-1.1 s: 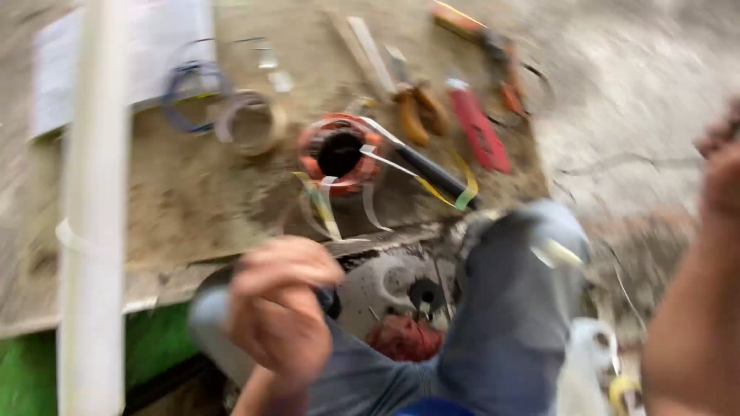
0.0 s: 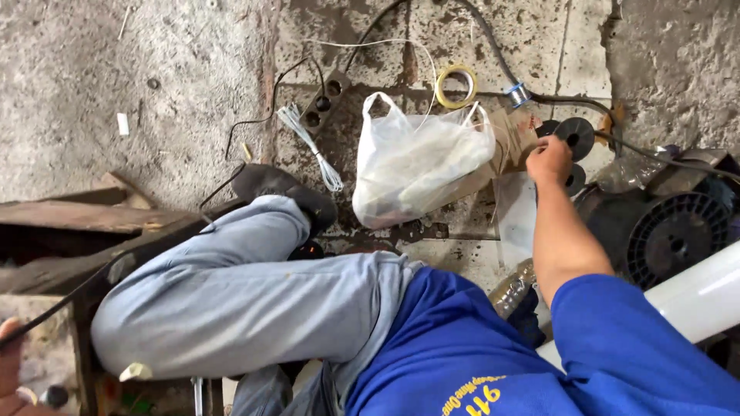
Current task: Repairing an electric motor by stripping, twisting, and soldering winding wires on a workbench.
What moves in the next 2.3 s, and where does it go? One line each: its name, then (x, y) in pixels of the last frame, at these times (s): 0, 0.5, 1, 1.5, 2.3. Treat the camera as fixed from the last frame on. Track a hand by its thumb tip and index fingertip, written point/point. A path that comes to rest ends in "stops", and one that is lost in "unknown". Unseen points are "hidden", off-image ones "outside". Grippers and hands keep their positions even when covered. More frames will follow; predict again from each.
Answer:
small blue spool of solder: (518, 95) (515, 107) (364, 214) outside outside
right hand: (538, 145)/(538, 141) (502, 116)/(512, 100) unknown

